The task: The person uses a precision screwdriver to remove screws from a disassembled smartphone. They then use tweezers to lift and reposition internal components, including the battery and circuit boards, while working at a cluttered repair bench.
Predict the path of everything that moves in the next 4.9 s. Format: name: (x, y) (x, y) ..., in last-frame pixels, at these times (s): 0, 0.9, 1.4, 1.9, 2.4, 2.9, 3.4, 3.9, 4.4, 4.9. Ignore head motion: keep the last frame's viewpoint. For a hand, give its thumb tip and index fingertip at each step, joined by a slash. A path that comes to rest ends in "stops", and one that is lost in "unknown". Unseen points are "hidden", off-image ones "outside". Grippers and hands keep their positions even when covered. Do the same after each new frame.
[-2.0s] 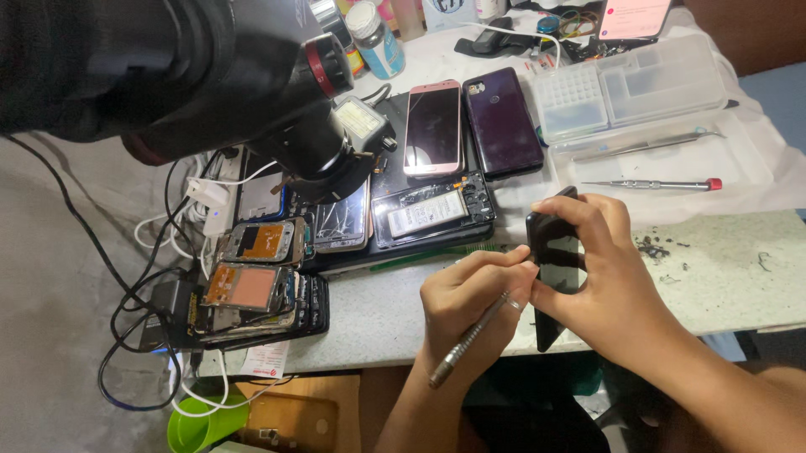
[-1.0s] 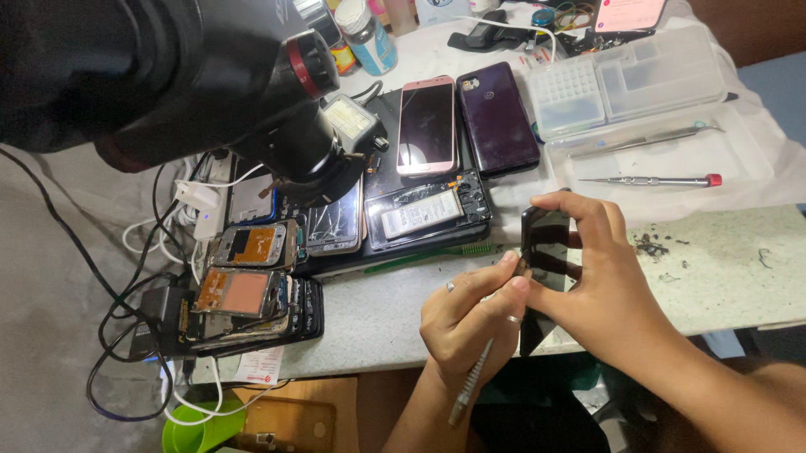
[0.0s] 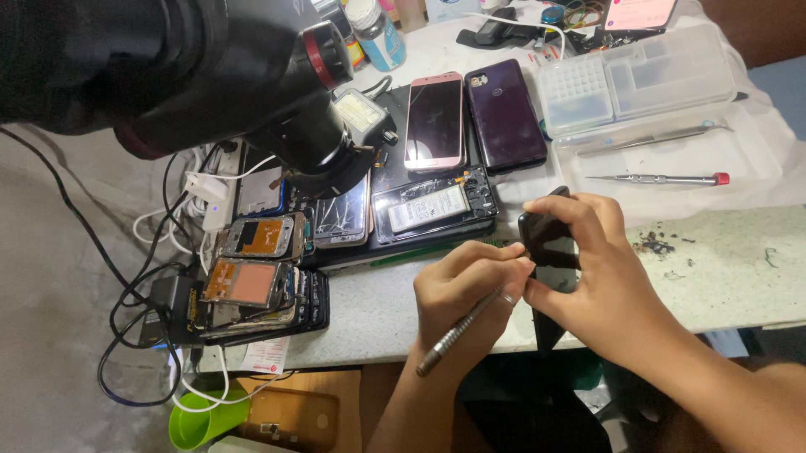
black disassembled smartphone: (550, 267) (543, 267) (554, 262) (539, 255) (518, 249) (506, 257) (513, 240) (512, 237) (518, 239) (522, 240)
metal precision knife: (463, 325) (479, 345) (480, 339) (448, 304) (423, 337) (406, 355) (409, 320) (426, 329) (436, 332) (436, 328)
left hand: (526, 273)/(524, 264) (523, 269)/(519, 270) (532, 268)/(530, 261) (521, 258)/(510, 250) (489, 289)/(476, 285) (476, 299)/(463, 298) (480, 277)/(471, 275) (487, 278)/(480, 273) (491, 286)/(482, 286) (493, 294)/(483, 287)
right hand: (516, 283)/(536, 201) (511, 275)/(539, 198) (517, 274)/(545, 195) (510, 269)/(539, 191) (488, 290)/(505, 226) (479, 301)/(487, 241) (489, 284)/(498, 222) (492, 277)/(497, 212) (498, 279)/(501, 216) (505, 285)/(507, 220)

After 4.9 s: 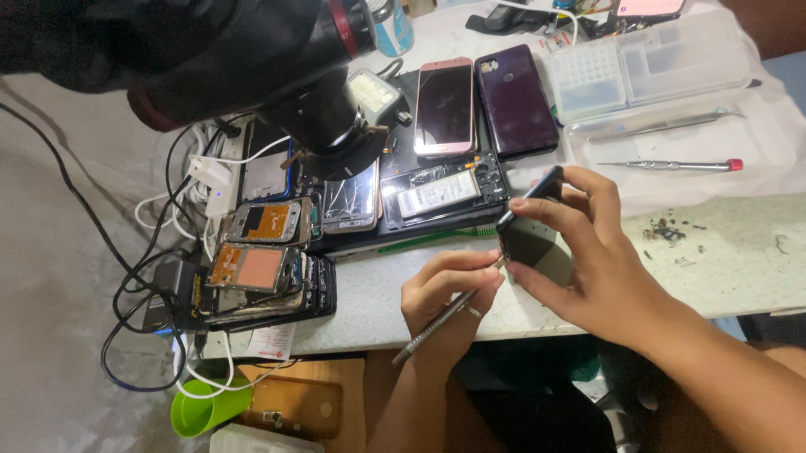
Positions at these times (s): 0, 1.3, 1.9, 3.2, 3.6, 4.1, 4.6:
black disassembled smartphone: (533, 226) (635, 291) (642, 280) (593, 253) (581, 249) (571, 246) (562, 242)
metal precision knife: (445, 315) (578, 401) (576, 392) (542, 214) (566, 208) (590, 209) (534, 223)
left hand: (503, 280)/(493, 274) (612, 356)/(592, 366) (606, 358)/(571, 382) (586, 250)/(549, 195) (594, 250)/(572, 207) (609, 233)/(585, 222) (566, 230)/(547, 223)
right hand: (513, 273)/(518, 206) (632, 339)/(711, 288) (643, 326)/(693, 273) (615, 296)/(644, 221) (602, 294)/(628, 215) (605, 287)/(617, 211) (595, 269)/(594, 220)

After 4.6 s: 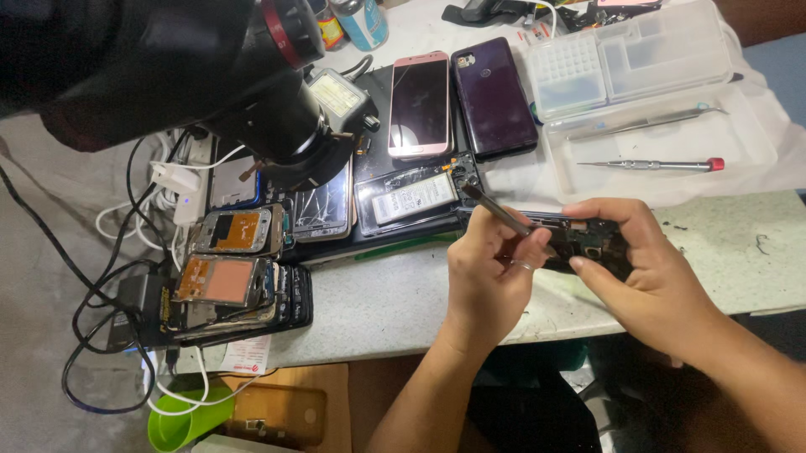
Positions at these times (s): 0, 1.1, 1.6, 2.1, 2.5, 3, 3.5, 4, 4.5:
black disassembled smartphone: (544, 242) (536, 231) (545, 258) (549, 251) (564, 250) (590, 253) (602, 270) (607, 281) (610, 289)
metal precision knife: (514, 224) (449, 274) (454, 281) (444, 281) (456, 283) (481, 283) (486, 286) (491, 297) (472, 298)
left hand: (546, 231)/(527, 224) (473, 246)/(471, 235) (537, 320)/(476, 262) (514, 305)/(465, 257) (510, 290)/(478, 262) (525, 275)/(509, 272) (531, 278)/(526, 268) (540, 291)/(530, 278) (496, 288)/(488, 251)
right hand: (577, 269)/(576, 218) (567, 251)/(591, 215) (577, 273)/(571, 222) (612, 311)/(585, 274) (605, 265)/(588, 253) (618, 250)/(593, 247) (630, 270)/(610, 267) (640, 296)/(607, 281) (648, 314)/(613, 292)

